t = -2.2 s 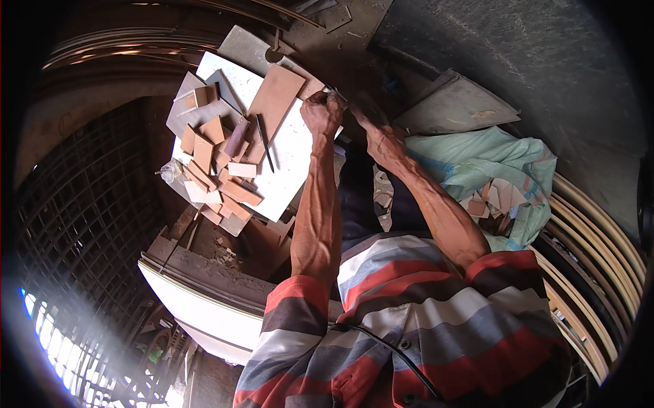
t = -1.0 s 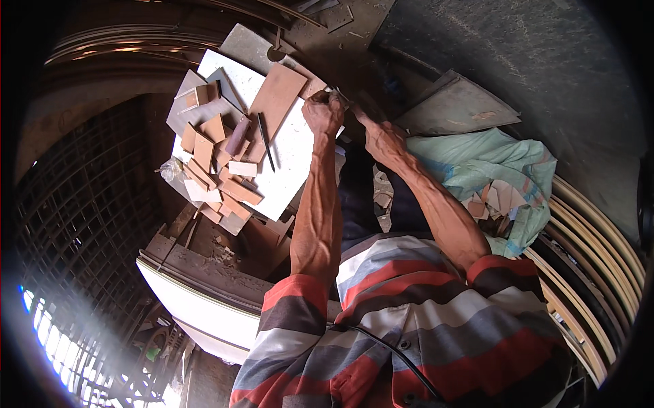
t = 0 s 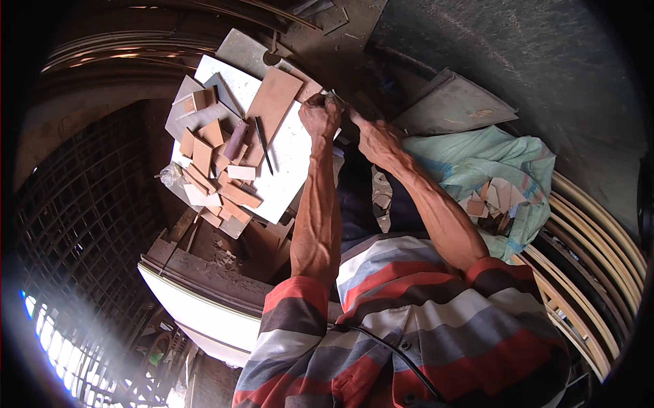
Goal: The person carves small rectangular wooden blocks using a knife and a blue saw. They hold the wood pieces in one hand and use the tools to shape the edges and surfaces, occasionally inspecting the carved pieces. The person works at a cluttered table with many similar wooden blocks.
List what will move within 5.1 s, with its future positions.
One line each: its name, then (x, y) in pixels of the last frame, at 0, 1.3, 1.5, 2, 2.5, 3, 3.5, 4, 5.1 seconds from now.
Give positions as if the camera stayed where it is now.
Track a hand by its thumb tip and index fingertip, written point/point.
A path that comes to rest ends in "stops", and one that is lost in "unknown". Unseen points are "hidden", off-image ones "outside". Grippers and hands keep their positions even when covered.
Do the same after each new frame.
blue hand saw: (349, 108) (346, 104) (343, 105) (357, 115) (346, 104) (360, 120) (341, 101) (363, 121) (388, 96)
right hand: (366, 136)/(352, 110) (376, 131)/(356, 117) (380, 137)/(358, 120) (372, 143)/(357, 117) (376, 135)/(361, 114) (375, 143)/(356, 114) (370, 136)/(352, 111) (375, 148)/(361, 122) (374, 105)/(369, 115)

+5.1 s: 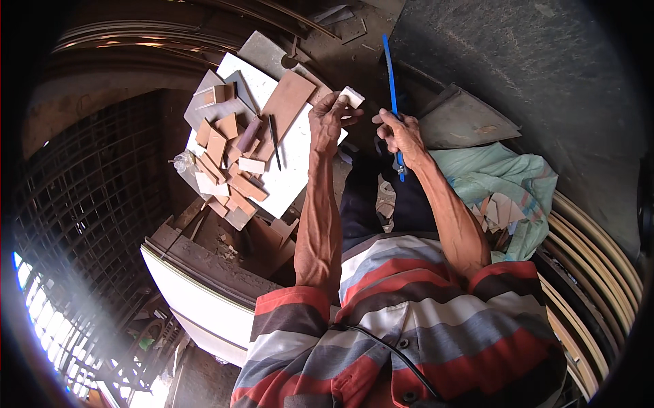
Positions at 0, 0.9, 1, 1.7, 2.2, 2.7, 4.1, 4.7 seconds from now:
blue hand saw: (393, 104) (310, 98) (307, 98) (295, 88) (289, 86) stops
small pale wood piece: (352, 97) (277, 116) (275, 119) (254, 111) (244, 103) (231, 103) (242, 85) (238, 87)
left hand: (344, 96)/(349, 97) (268, 119)/(279, 113) (266, 118)/(275, 115) (246, 112)/(251, 109) (236, 103)/(239, 101) (220, 110)/(215, 101) (214, 143)/(198, 132) (231, 166)/(216, 156)
right hand: (380, 112)/(376, 122) (289, 118)/(289, 117) (282, 118)/(284, 116) (289, 111)/(303, 96) (242, 111)/(237, 95) (242, 98)/(239, 82) stops

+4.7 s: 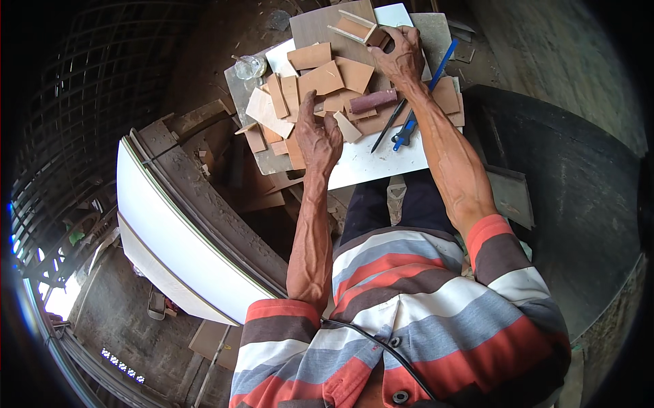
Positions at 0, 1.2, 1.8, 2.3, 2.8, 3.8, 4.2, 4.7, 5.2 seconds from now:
blue hand saw: (431, 86) (431, 86) (431, 86) (426, 86) (421, 93) (471, 174) (464, 178) (472, 180) (460, 180)
small pale wood piece: (378, 39) (386, 121) (392, 134) (373, 154) (372, 158) (449, 129) (445, 127) (442, 128) (441, 130)
left hand: (327, 115)/(313, 93) (378, 117)/(384, 106) (395, 140)/(392, 127) (372, 158)/(374, 151) (369, 159)/(370, 152) (445, 131)/(441, 122) (448, 127)/(440, 124) stops
right hand: (371, 50)/(383, 32) (385, 135)/(387, 114) (402, 131)/(404, 139) (402, 112)/(417, 116) (414, 117)/(422, 120) (470, 203)/(478, 181) (465, 204)/(471, 184) (461, 197)/(465, 191) (458, 202)/(465, 178)

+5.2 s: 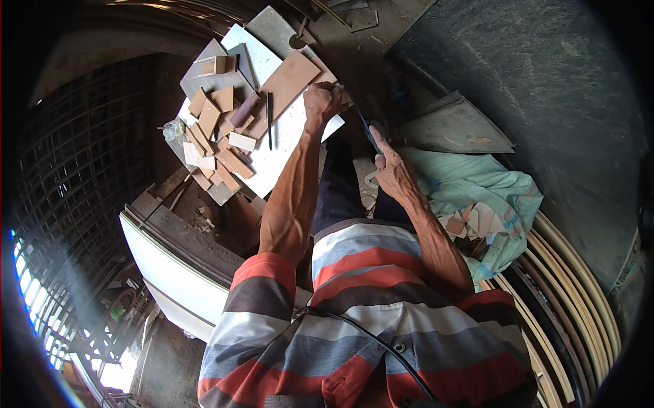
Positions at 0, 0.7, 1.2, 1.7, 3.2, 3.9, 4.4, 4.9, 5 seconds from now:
blue hand saw: (369, 133) (367, 124) (367, 122) (362, 118) (363, 112) (362, 97) (316, 80) (237, 191) (221, 201)
small pale wood piece: (343, 98) (344, 99) (346, 98) (347, 98) (347, 95) (290, 69) (271, 153) (197, 185) (187, 187)
left hand: (342, 89)/(337, 94) (339, 87)/(338, 93) (340, 87)/(337, 94) (339, 91)/(338, 94) (344, 87)/(342, 93) (276, 73)/(284, 73) (283, 172)/(280, 154) (201, 198)/(208, 173) (191, 200)/(197, 177)
right hand: (381, 156)/(375, 128) (377, 154)/(371, 132) (378, 156)/(372, 130) (377, 163)/(368, 125) (385, 151)/(375, 116) (373, 150)/(374, 143) (299, 140)/(299, 157) (299, 239)/(306, 195) (285, 251)/(280, 199)

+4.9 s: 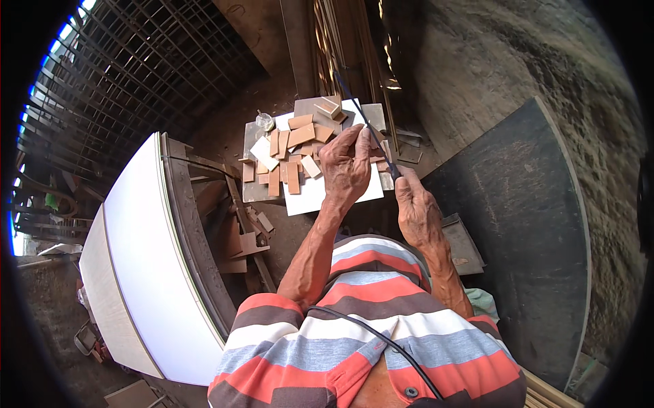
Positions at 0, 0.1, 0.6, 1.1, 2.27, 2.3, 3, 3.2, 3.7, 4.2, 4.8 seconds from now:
blue hand saw: (380, 146) (373, 142) (341, 138) (310, 131) (302, 129) (304, 129) (314, 114) (318, 109) (344, 106) (360, 140) (361, 129)
small pale wood piece: (366, 129) (359, 125) (329, 114) (290, 109) (277, 105) (278, 104) (300, 100) (307, 99) (312, 95) (332, 98) (344, 101)
left hand: (368, 132)/(370, 130) (359, 129)/(362, 128) (327, 125)/(330, 126) (289, 111)/(297, 110) (279, 106)/(287, 108) (280, 105)/(289, 107) (300, 103)/(302, 103) (304, 102)/(307, 103) (315, 100)/(319, 100) (333, 103)/(338, 102) (341, 106)/(344, 108)
right hand: (403, 176)/(397, 176) (392, 179)/(391, 166) (360, 190)/(355, 147) (355, 190)/(322, 147) (349, 193)/(316, 146) (348, 193)/(316, 146) (352, 180)/(328, 130) (353, 174)/(334, 128) (366, 161)/(355, 114) (367, 171)/(372, 162) (370, 165)/(374, 156)

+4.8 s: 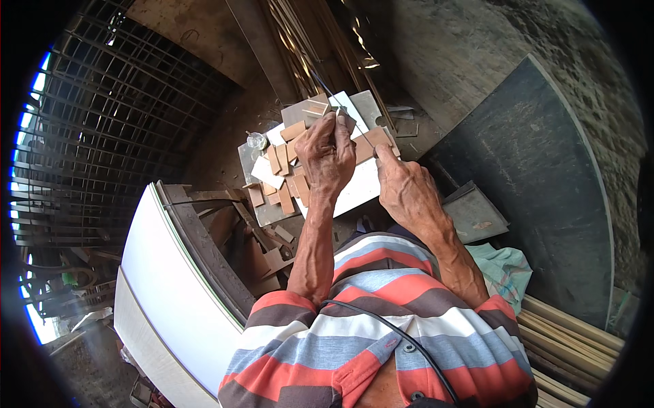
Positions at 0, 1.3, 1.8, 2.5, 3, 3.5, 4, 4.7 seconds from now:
blue hand saw: (365, 137) (366, 131) (372, 122) (385, 137) (379, 141) (367, 134) (376, 156) (360, 147)
small pale wood piece: (338, 112) (322, 117) (348, 118) (342, 113) (345, 114) (344, 123) (296, 162) (288, 199)
left hand: (338, 119)/(340, 119) (333, 121)/(333, 121) (347, 124)/(349, 122) (341, 118)/(346, 120) (346, 122)/(347, 122) (344, 130)/(348, 129) (290, 161)/(294, 158) (284, 199)/(288, 197)
right hand: (384, 173)/(385, 162) (379, 158)/(379, 150) (384, 152)/(384, 139) (394, 164)/(395, 153) (391, 170)/(390, 155) (379, 154)/(380, 146) (377, 158)/(374, 164) (362, 153)/(365, 147)

